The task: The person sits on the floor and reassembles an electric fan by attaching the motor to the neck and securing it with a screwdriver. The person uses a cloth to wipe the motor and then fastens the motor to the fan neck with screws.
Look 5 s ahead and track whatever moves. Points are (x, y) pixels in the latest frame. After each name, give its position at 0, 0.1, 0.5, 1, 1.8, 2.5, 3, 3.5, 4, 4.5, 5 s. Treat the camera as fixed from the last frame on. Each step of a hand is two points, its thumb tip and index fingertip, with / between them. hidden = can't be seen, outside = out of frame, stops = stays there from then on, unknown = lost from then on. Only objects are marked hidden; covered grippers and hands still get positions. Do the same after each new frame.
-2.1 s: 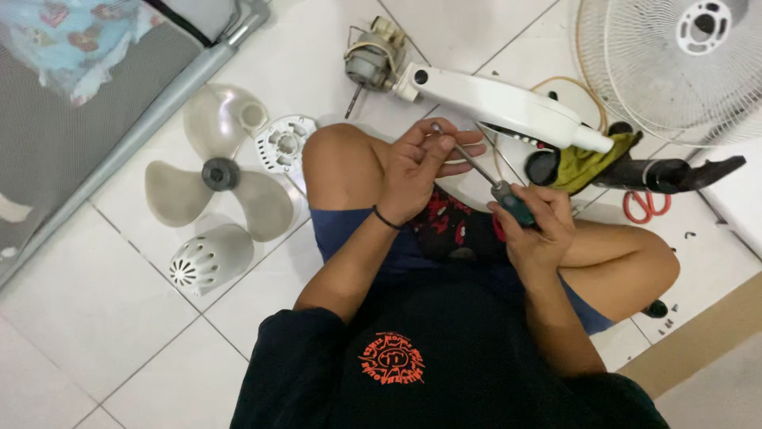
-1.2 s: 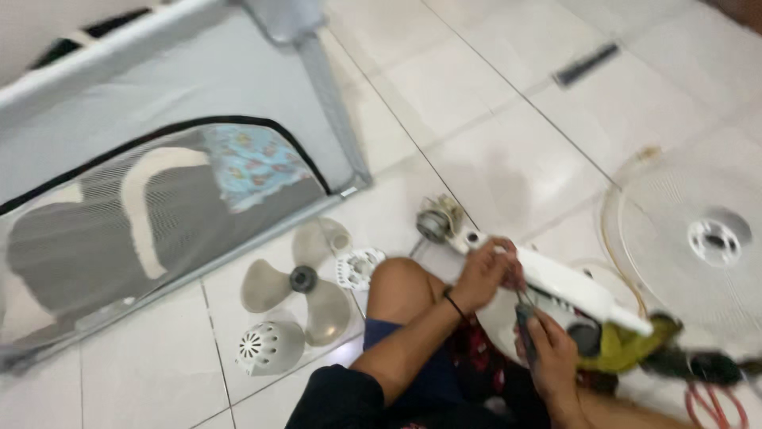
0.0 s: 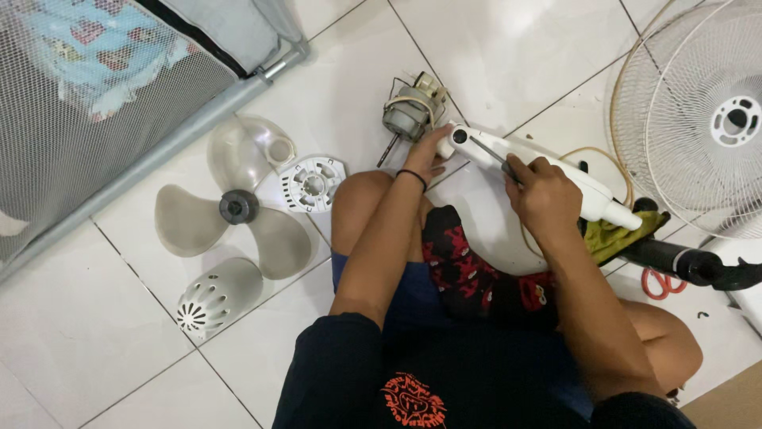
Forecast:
green-handled screwdriver: (507, 167) (505, 159) (489, 148) (486, 151) (480, 138) (498, 147) (512, 145) (517, 135) (493, 130) (486, 129) (482, 172)
white fan neck with motor: (506, 156) (504, 148) (500, 134) (498, 137) (504, 136) stops
small black round cap: (460, 136) (460, 136) (460, 136) (460, 136) (460, 136) (460, 136) (460, 136) (460, 136) (460, 136) (459, 127) (467, 184)
left hand: (446, 128)/(446, 133) (453, 126)/(445, 137) (443, 112)/(442, 119) (441, 118)/(444, 123) (445, 119)/(446, 119) (445, 122)/(445, 122) (447, 128)/(441, 124) (451, 133)/(444, 123) stops
right hand: (509, 178)/(509, 155) (504, 167)/(505, 149) (488, 159)/(493, 142) (493, 155)/(485, 152) (484, 154)/(477, 132) (490, 129)/(492, 103) (470, 135)/(468, 129) (472, 130)/(471, 127) (482, 121)/(472, 95) (458, 137)/(465, 118) (466, 189)/(478, 183)

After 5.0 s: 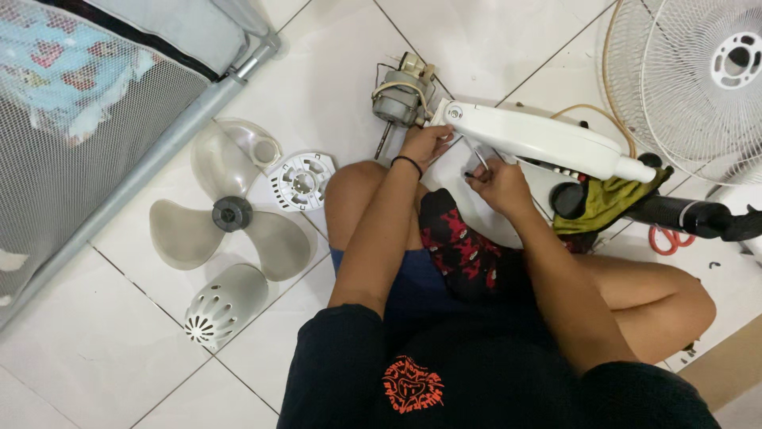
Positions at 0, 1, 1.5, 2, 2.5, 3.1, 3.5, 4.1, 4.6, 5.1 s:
green-handled screwdriver: (483, 164) (554, 129) (560, 134) (548, 140) (547, 153) (530, 150) (533, 150) (512, 118) (510, 114) (510, 131)
left hand: (450, 129)/(450, 126) (424, 112)/(424, 121) (424, 100)/(419, 102) (433, 115)/(429, 77) (453, 98)/(439, 80) (445, 114)/(438, 108) (435, 114)/(441, 70) (446, 127)/(450, 89) (451, 129)/(451, 92) (450, 131)/(451, 95)
right hand: (468, 182)/(480, 176) (529, 136)/(550, 119) (512, 163)/(527, 110) (525, 184)/(537, 123) (504, 151)/(532, 110) (499, 151)/(517, 111) (502, 148)/(521, 109) (486, 120)/(480, 114) (477, 117)/(460, 113) (475, 116)/(458, 94)

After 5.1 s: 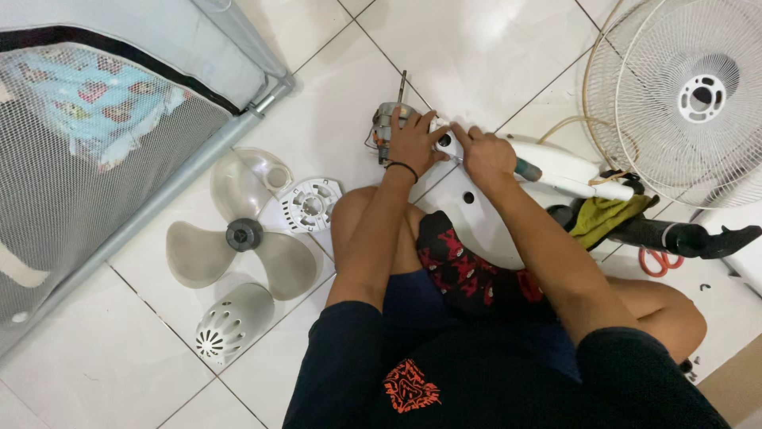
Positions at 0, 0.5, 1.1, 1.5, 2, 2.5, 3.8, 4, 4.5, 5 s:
green-handled screwdriver: (500, 160) (501, 150) (497, 166) (500, 161) (503, 178) (508, 201) (527, 236) (520, 238) (515, 248) (521, 256)
white fan neck with motor: (495, 151) (493, 152) (494, 150) (499, 150) (499, 146) (524, 164) stops
small black round cap: (444, 139) (444, 139) (447, 141) (448, 142) (451, 145) (457, 196) (445, 197) stops
left hand: (446, 161)/(446, 129) (446, 161)/(445, 129) (446, 160)/(445, 130) (446, 162)/(445, 130) (456, 159)/(451, 143) (457, 194)/(443, 176) (530, 252)/(530, 228) (521, 252)/(523, 230) (517, 260)/(520, 239) (519, 265)/(521, 250)
right hand: (467, 147)/(451, 128) (459, 148)/(454, 147) (463, 160)/(446, 137) (465, 150)/(450, 126) (502, 179)/(495, 174) (509, 204)/(510, 196) (564, 248)/(555, 231) (556, 245)/(547, 231) (555, 256)/(541, 246) (557, 267)/(549, 260)

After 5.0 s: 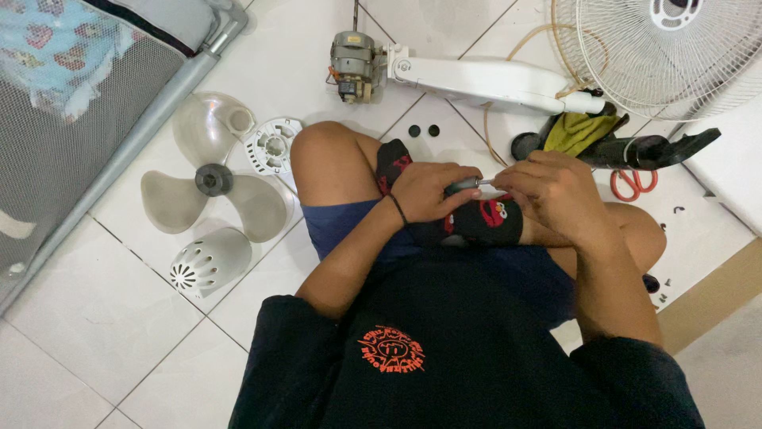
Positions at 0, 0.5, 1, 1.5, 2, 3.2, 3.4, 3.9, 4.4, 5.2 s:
green-handled screwdriver: (475, 184) (486, 193) (487, 135) (552, 132) (524, 62) (519, 78) (511, 81) (470, 135) (515, 118) (517, 81)
white fan neck with motor: (460, 77) (460, 77) (460, 77) (460, 77) (457, 72) (425, 89) (421, 90) (405, 84) (422, 63) (431, 73)
left hand: (475, 193)/(479, 178) (490, 207)/(489, 188) (491, 147)/(489, 132) (454, 99)/(449, 97) (396, 59)/(401, 63) (407, 55)/(404, 52) (408, 53)/(406, 51) (391, 48)/(382, 52) (403, 58)/(395, 42) (398, 61)/(390, 36)
right hand: (509, 192)/(501, 185) (503, 202)/(498, 198) (494, 170)/(507, 136) (516, 162)/(521, 153) (521, 90)/(537, 72) (512, 87)/(532, 93) (510, 91)/(531, 93) (461, 134)/(493, 122) (494, 134)/(527, 115) (508, 92)/(538, 82)

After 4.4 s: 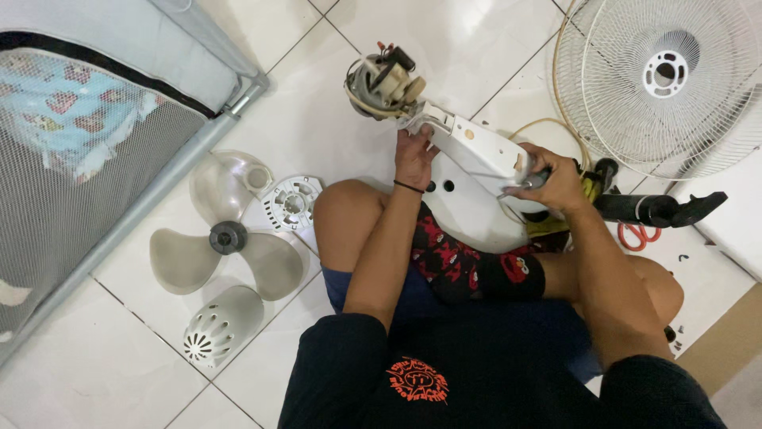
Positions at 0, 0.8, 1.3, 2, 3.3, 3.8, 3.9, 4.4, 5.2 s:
green-handled screwdriver: (530, 181) (529, 149) (521, 136) (482, 139) (483, 128) (483, 125) (483, 123) (483, 118) (489, 121)
left hand: (424, 130)/(415, 116) (422, 133)/(413, 112) (427, 129)/(415, 110) (445, 126)/(433, 105) (449, 129)/(436, 107) stops
right hand: (511, 194)/(541, 178) (522, 158)/(547, 150) (524, 163)/(536, 154) (496, 161)/(506, 144) (501, 140)/(517, 135) (501, 134)/(523, 127) (501, 133)/(522, 128) (484, 108)/(494, 91) (481, 108)/(492, 125)

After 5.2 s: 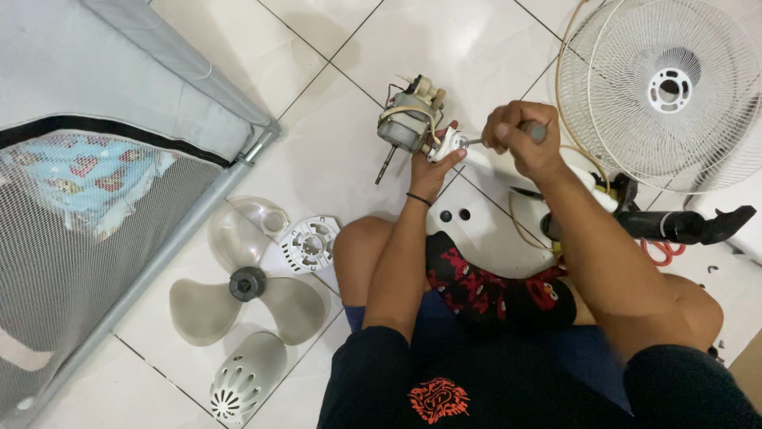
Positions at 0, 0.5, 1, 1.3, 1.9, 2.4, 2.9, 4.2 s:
green-handled screwdriver: (505, 136) (495, 133) (498, 133) (495, 135) (493, 138) (493, 133) (492, 136) (490, 162)
left hand: (462, 153)/(449, 133) (464, 156)/(449, 131) (460, 154)/(444, 131) (460, 155)/(444, 133) (450, 149)/(439, 130) (445, 149)/(430, 128) (450, 150)/(436, 130) (441, 164)/(433, 141)
right hand: (496, 124)/(508, 140) (507, 125)/(541, 119) (507, 122)/(534, 113) (500, 137)/(534, 128) (497, 126)/(518, 120) (501, 140)/(509, 116) (499, 146)/(494, 133) (489, 174)/(487, 157)

